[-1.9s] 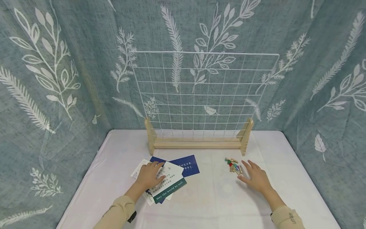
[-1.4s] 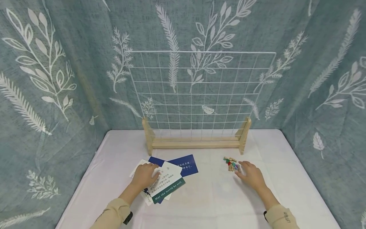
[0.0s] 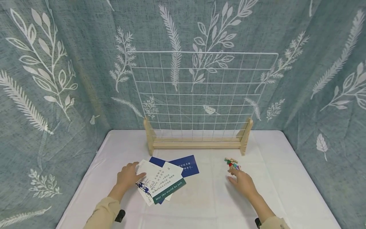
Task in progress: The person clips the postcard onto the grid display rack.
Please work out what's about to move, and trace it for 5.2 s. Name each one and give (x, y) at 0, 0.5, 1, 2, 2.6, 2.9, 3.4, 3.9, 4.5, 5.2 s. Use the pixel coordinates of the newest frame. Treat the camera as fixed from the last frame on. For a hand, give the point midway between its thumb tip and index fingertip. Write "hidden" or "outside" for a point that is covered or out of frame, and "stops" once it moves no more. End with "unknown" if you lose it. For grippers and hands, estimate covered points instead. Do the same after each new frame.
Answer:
white postcard with grey calligraphy: (148, 171) (148, 171) (143, 173) (142, 172) (148, 174) (150, 174) (152, 174) (150, 177) (153, 178) (159, 170)
left hand: (135, 167) (135, 172) (136, 173) (132, 173) (143, 170) (143, 170) (145, 170) (142, 169) (148, 170) (150, 164)
right hand: (220, 173) (217, 174) (217, 177) (217, 180) (220, 179) (220, 180) (221, 180) (223, 177) (228, 173) (230, 166)

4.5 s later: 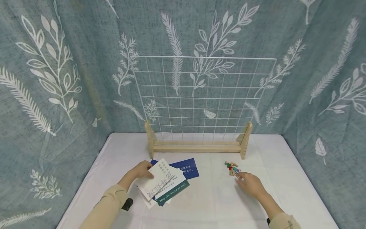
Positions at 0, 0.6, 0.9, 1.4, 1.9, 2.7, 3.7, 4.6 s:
white postcard with grey calligraphy: (156, 179) (160, 172) (162, 171) (165, 168) (168, 162) (168, 158) (166, 152) (168, 144)
wooden clip with teal decoration: (227, 163) (227, 163) (227, 163) (227, 163) (227, 163) hidden (222, 155) (221, 156)
left hand: (148, 172) (151, 166) (152, 166) (154, 163) (157, 159) (157, 154) (155, 150) (157, 141)
right hand: (228, 177) (230, 169) (229, 166) (226, 161) (218, 159) (217, 161) (212, 155) (211, 154)

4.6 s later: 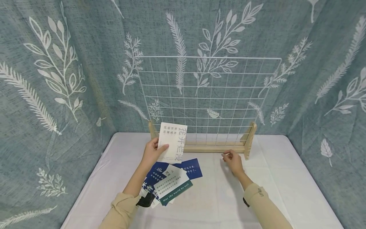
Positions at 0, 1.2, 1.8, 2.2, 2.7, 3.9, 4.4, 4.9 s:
white postcard with grey calligraphy: (172, 143) (171, 140) (172, 138) (171, 138) (172, 137) (168, 126) (166, 120) (160, 110)
wooden clip with teal decoration: (224, 156) (215, 164) (213, 163) (214, 160) (214, 155) (207, 149) (205, 148) (204, 147)
left hand: (161, 140) (160, 138) (160, 137) (160, 136) (161, 136) (157, 125) (154, 120) (150, 111)
right hand: (215, 154) (206, 163) (206, 161) (208, 159) (207, 156) (197, 149) (196, 148) (194, 147)

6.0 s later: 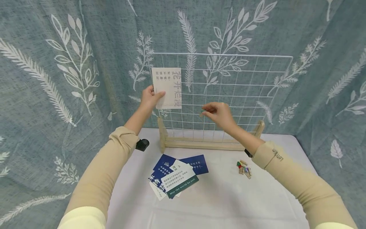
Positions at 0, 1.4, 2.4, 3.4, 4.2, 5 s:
white postcard with grey calligraphy: (167, 88) (167, 84) (167, 83) (167, 78) stops
wooden clip with teal decoration: (203, 113) (184, 64) (181, 66) (179, 64) stops
left hand: (157, 90) (156, 88) (157, 86) (156, 81) (154, 82) (153, 83)
right hand: (195, 111) (179, 63) (176, 64) (176, 62) (183, 66) (181, 79)

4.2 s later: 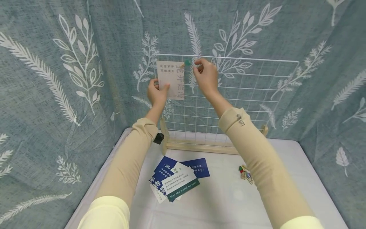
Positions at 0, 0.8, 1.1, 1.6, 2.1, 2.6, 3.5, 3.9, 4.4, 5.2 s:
left hand: (158, 83) (157, 84) (156, 86) (154, 89) (155, 95) (158, 103) (167, 113) (171, 122) (174, 132) (172, 149)
right hand: (187, 67) (186, 80) (187, 83) (192, 88) (196, 95) (202, 97) (213, 113) (214, 123) (218, 135) (224, 150)

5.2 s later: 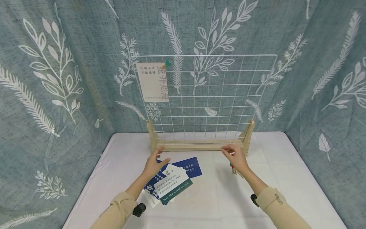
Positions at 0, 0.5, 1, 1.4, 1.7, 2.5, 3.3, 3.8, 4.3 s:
left hand: (161, 152) (159, 167) (159, 176) (161, 179) (160, 181) (159, 184) (159, 183) stops
right hand: (213, 148) (221, 160) (228, 164) (236, 165) (239, 165) (236, 169) (238, 167) (236, 166) (232, 162)

